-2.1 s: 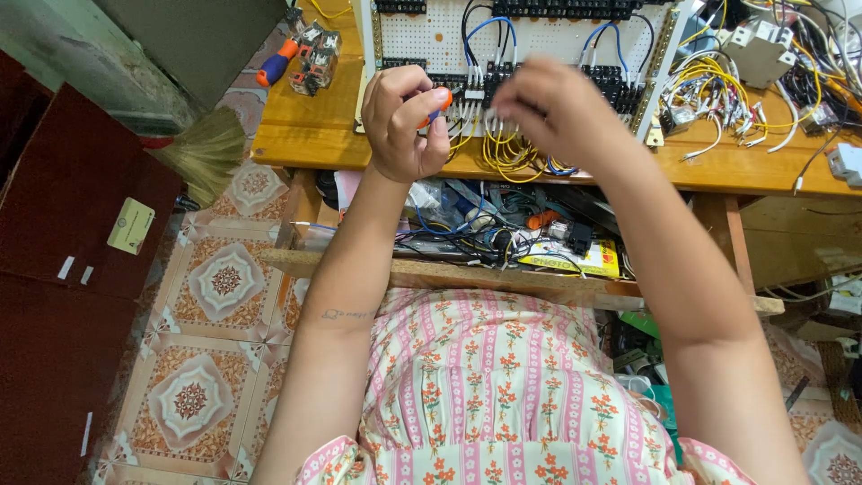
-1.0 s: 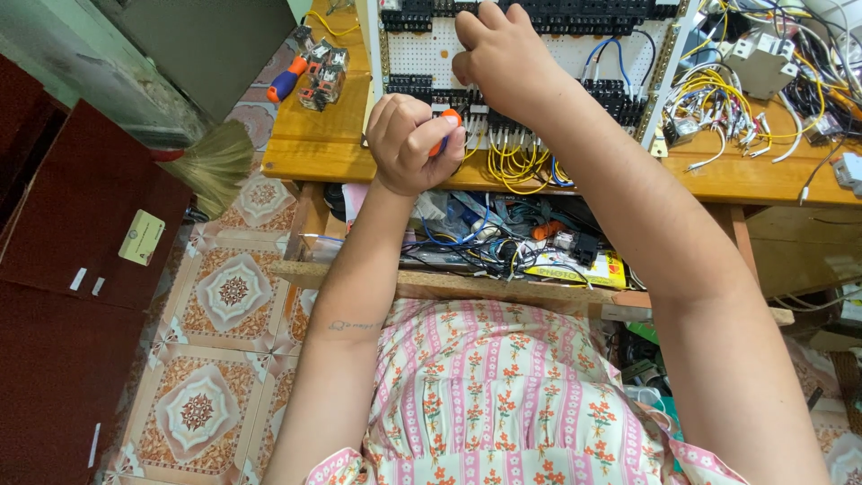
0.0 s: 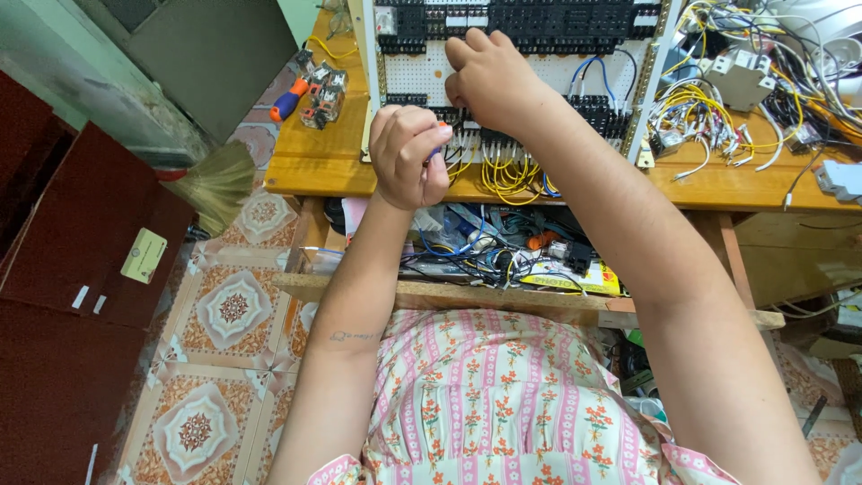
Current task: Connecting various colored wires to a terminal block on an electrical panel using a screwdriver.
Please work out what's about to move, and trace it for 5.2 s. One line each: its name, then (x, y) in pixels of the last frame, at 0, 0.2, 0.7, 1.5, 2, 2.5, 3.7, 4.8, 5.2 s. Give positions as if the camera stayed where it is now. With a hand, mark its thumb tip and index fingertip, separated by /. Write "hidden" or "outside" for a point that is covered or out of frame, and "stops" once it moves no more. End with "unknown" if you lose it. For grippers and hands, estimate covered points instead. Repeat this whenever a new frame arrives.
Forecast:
left hand: (433, 152)/(442, 132) (445, 148)/(444, 132) (446, 152)/(434, 133) (450, 148)/(448, 118) (451, 165)/(450, 137) (453, 150)/(425, 81) (435, 143)/(456, 88) (450, 134)/(442, 85) (447, 135)/(440, 85)

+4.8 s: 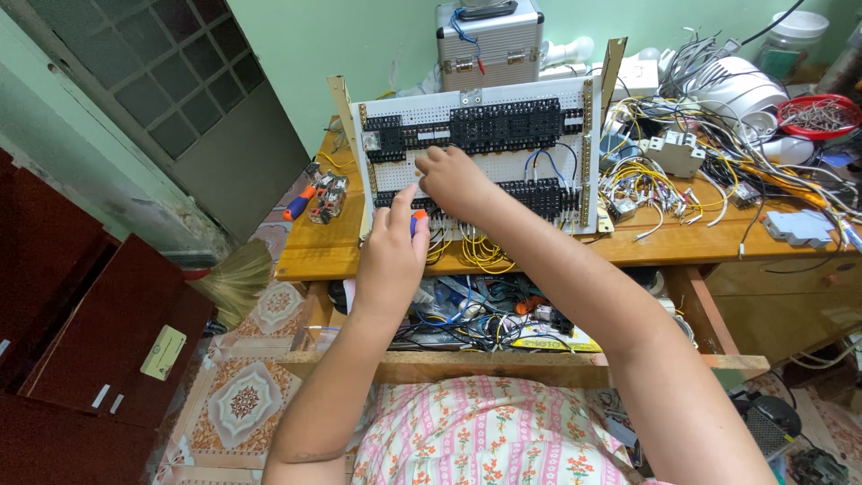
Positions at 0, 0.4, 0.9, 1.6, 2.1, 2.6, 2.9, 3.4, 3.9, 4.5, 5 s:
orange and blue screwdriver: (416, 221) (417, 220) (418, 219) (425, 219) (424, 219) (423, 219) (422, 219) (447, 191) (465, 193) (480, 199) (481, 195)
short black wire: hidden (441, 151) (441, 150) (441, 159) (453, 158) (448, 157) (452, 155) stops
left hand: (425, 220)/(415, 185) (423, 221)/(414, 185) (420, 221)/(418, 196) (421, 222)/(428, 210) (424, 228)/(438, 206) (424, 230)/(437, 208) (423, 227)/(433, 196) (454, 191)/(442, 166) (466, 203)/(471, 195) (500, 216)/(492, 201) (492, 223)/(496, 176)
right hand: (434, 189)/(427, 187) (432, 192)/(429, 190) (438, 188)/(432, 182) (457, 174)/(452, 155) (496, 180)/(471, 158) (474, 178)/(467, 155) (477, 178)/(474, 164) stops

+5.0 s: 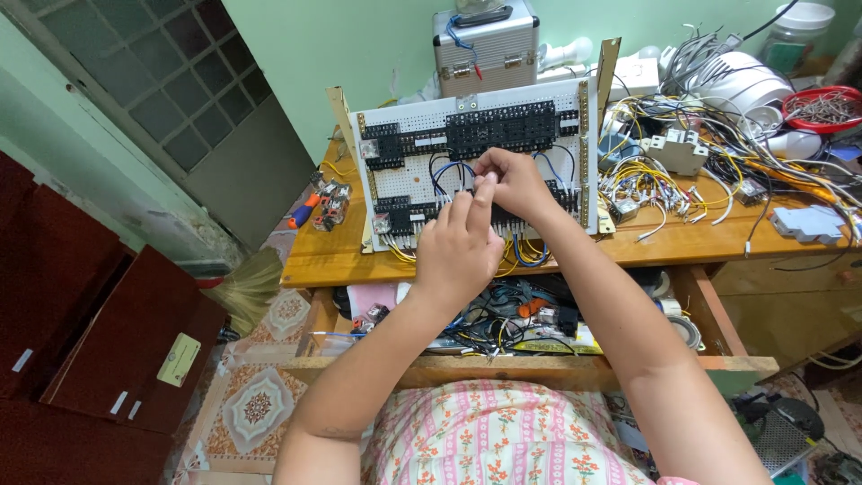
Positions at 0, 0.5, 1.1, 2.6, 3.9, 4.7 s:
orange and blue screwdriver: (475, 199) (478, 205) (476, 208) (485, 211) (428, 214) (473, 216)
left hand: (488, 227)/(490, 181) (488, 210)/(477, 178) (490, 230)/(490, 214) (506, 222)/(490, 211) (414, 227)/(405, 213) (492, 236)/(501, 213)

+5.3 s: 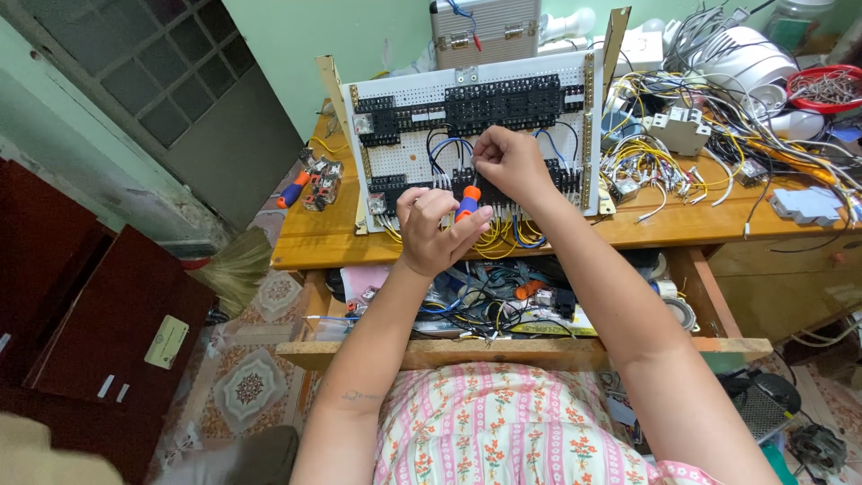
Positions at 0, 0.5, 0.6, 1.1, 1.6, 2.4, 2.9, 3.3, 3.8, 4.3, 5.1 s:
left hand: (479, 224)/(490, 209) (470, 221)/(482, 203) (477, 227)/(484, 207) (471, 221)/(479, 210) (472, 222)/(482, 208) (458, 219)/(474, 203) (476, 222)/(491, 216) (480, 226)/(487, 209) (472, 221)/(482, 205) (477, 220)/(491, 209) (467, 219)/(480, 212)

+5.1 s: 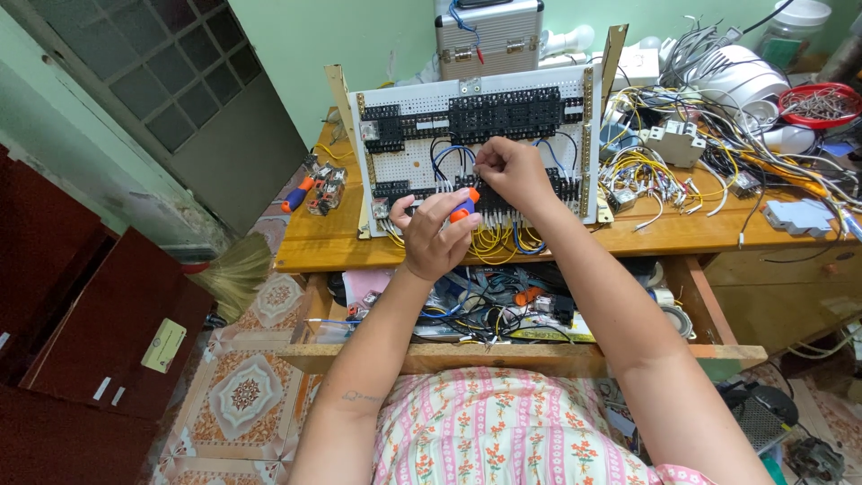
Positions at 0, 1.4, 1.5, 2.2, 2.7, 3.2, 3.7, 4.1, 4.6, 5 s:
orange and blue screwdriver: (467, 203) (467, 204) (470, 207) hidden hidden hidden hidden hidden hidden (388, 244)
left hand: (470, 224)/(483, 218) (475, 222)/(484, 216) (478, 222)/(491, 220) (503, 197)/(478, 189) (506, 212)/(513, 175) (519, 198)/(503, 170) (502, 192)/(513, 159) (486, 187)/(515, 175) (491, 183)/(499, 181) (374, 276)/(370, 255)

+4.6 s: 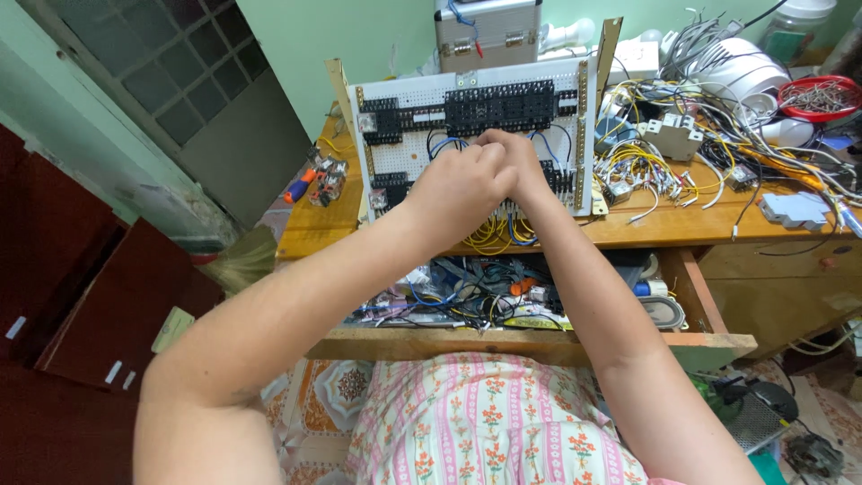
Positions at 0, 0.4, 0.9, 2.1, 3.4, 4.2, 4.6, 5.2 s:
orange and blue screwdriver: hidden (389, 230) (398, 269) (380, 300) (400, 288) (382, 296) (404, 295) (385, 290)
short blue wire: (440, 302) (440, 302) (440, 302) (440, 302) (440, 302) (435, 278) (437, 258) (430, 241)
left hand: (492, 173)/(501, 172) (375, 260)/(371, 240) (395, 279)/(396, 252) (400, 292)/(416, 289) (408, 284)/(416, 280) (402, 280)/(412, 275) (416, 292)/(423, 281) (403, 279)/(405, 273)

